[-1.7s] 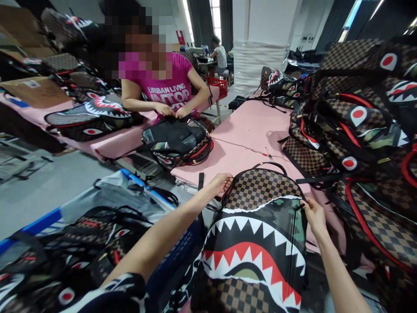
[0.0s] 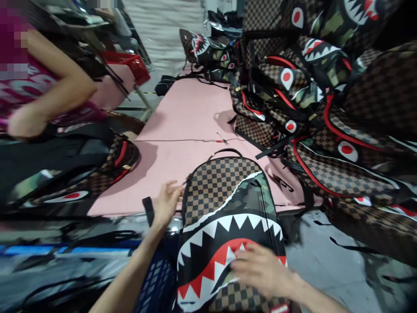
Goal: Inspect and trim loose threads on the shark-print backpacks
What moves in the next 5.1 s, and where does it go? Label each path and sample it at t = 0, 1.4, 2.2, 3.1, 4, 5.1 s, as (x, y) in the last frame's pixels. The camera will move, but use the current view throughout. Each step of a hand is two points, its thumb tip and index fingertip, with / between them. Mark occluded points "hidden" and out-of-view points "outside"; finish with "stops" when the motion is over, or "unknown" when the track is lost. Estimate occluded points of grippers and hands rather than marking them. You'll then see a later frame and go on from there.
checkered shark-print backpack: (228, 233) outside (247, 307) (265, 247) (276, 251) (186, 269)
small black thread snips: hidden hidden hidden hidden outside (271, 260)
left hand: (183, 189)/(181, 189) (254, 292)/(266, 242) outside/(248, 296) outside outside outside
right hand: (252, 280)/(236, 277) outside/(265, 296) outside outside outside (258, 262)/(253, 247)

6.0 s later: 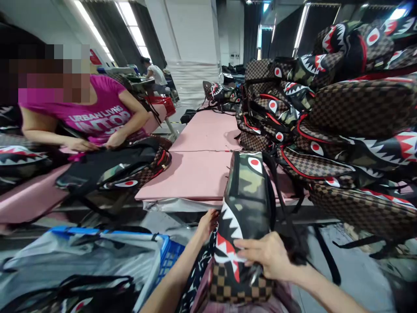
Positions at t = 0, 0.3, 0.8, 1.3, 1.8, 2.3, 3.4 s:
checkered shark-print backpack: (246, 224) (251, 226) (253, 226) (254, 223) (252, 223) (255, 208) (233, 200)
small black thread snips: hidden hidden hidden (266, 206) (271, 214) hidden hidden
left hand: (214, 203)/(218, 207) (234, 190)/(240, 188) (248, 190)/(254, 187) (257, 200)/(274, 184) (259, 204)/(262, 195) (240, 240)/(247, 244) (213, 229)/(214, 226)
right hand: (258, 258)/(242, 254) (261, 261)/(237, 260) (276, 199)/(272, 198) (261, 210)/(263, 212) (260, 212)/(262, 217) (268, 240)/(264, 246) (229, 245)/(230, 257)

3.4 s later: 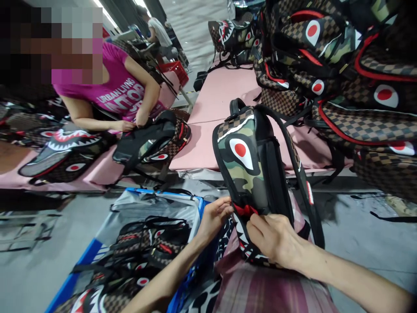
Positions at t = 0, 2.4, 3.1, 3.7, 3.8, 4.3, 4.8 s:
checkered shark-print backpack: (255, 178) (288, 102) (287, 105) (287, 107) (287, 107) (290, 109) (281, 109)
small black thread snips: hidden (330, 71) (346, 63) (362, 52) (348, 62) (316, 45) (283, 40)
left hand: (236, 207)/(237, 203) (260, 65)/(245, 36) (254, 36)/(260, 43) (253, 47)/(261, 55) (253, 46)/(253, 55) (258, 53)/(256, 59) (258, 46)/(257, 63)
right hand: (254, 227)/(255, 237) (335, 80)/(322, 62) (354, 59)/(343, 62) (359, 63)/(347, 47) (345, 71)/(333, 53) (323, 42)/(320, 31) (290, 32)/(293, 40)

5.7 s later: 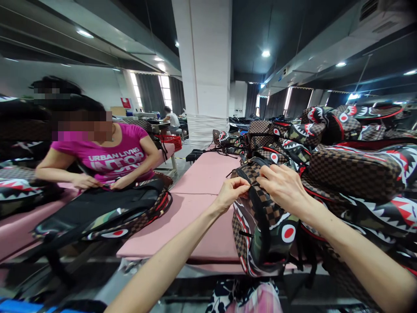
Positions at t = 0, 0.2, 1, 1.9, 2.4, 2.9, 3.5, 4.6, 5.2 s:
checkered shark-print backpack: (264, 219) (264, 218) (277, 216) (276, 215) (265, 199) (256, 195) (245, 196) (253, 206) (273, 225)
small black thread snips: (258, 184) (257, 183) (304, 195) (321, 194) (330, 194) (280, 211) (275, 213) (304, 218) (328, 213)
left hand: (252, 188)/(249, 189) (253, 187)/(249, 187) (274, 188)/(274, 194) (272, 153)/(270, 163) (276, 155)/(261, 162) (266, 177)/(266, 174) (251, 184)/(254, 183) (230, 181)/(233, 179) (248, 182)/(249, 186)
right hand: (263, 182)/(263, 186) (267, 182)/(265, 185) (299, 194)/(295, 190) (301, 188)/(294, 185) (316, 193)/(310, 187) (272, 209)/(268, 200) (266, 214)/(261, 205) (292, 208)/(283, 207) (317, 205)/(314, 206)

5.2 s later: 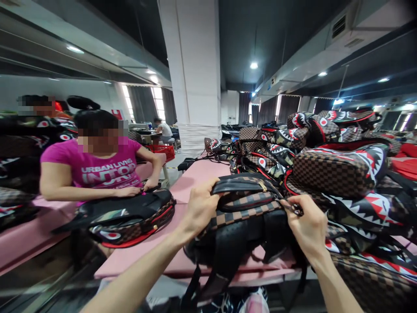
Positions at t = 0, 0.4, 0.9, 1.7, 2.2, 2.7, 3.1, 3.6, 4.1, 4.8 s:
checkered shark-print backpack: (244, 224) (244, 233) (242, 241) (240, 242) (240, 239) (242, 239) (245, 245) (250, 241) (249, 240) (244, 236)
small black thread snips: (296, 210) (291, 209) (287, 199) (240, 182) (244, 179) (246, 185) (265, 186) (263, 181) (268, 177) (283, 221)
left hand: (221, 185)/(223, 189) (251, 229)/(259, 213) (252, 237)/(259, 221) (251, 255)/(245, 222) (208, 208)/(214, 213) (220, 195)/(211, 206) (225, 192)/(215, 204) (256, 244)/(258, 230) (260, 231)/(249, 231) (254, 198)/(248, 206)
right hand: (287, 202)/(285, 204) (275, 204)/(279, 213) (270, 195)/(269, 195) (231, 194)/(229, 196) (232, 183)/(237, 189) (234, 189)/(240, 197) (255, 193)/(266, 201) (249, 185)/(257, 189) (256, 178)/(256, 184) (267, 227)/(262, 218)

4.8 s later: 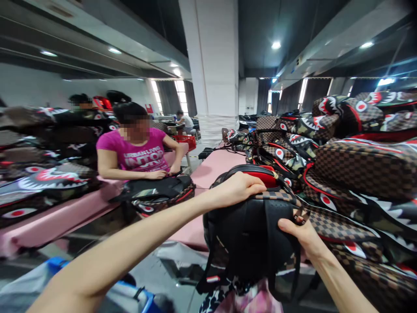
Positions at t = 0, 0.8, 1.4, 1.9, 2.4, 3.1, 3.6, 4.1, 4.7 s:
checkered shark-print backpack: (254, 226) (251, 266) (249, 247) (249, 244) (248, 252) (248, 252) (249, 254) (250, 251) (252, 230)
small black thread snips: (298, 217) (302, 189) (275, 239) (275, 247) (279, 272) (282, 286) (284, 296) (285, 296) (280, 217)
left hand: (266, 189)/(260, 197) (239, 179)/(252, 179) (236, 231)/(244, 239) (230, 240)/(244, 251) (224, 266)/(234, 276) (224, 271)/(235, 273) (223, 272)/(232, 272) (222, 273)/(225, 266) (233, 206)/(232, 199)
right hand: (279, 221)/(274, 211) (286, 191)/(284, 193) (265, 238)/(266, 246) (268, 244)/(265, 255) (269, 269)/(266, 278) (271, 266)/(266, 274) (271, 291)/(274, 303) (271, 292)/(274, 291) (275, 215)/(277, 208)

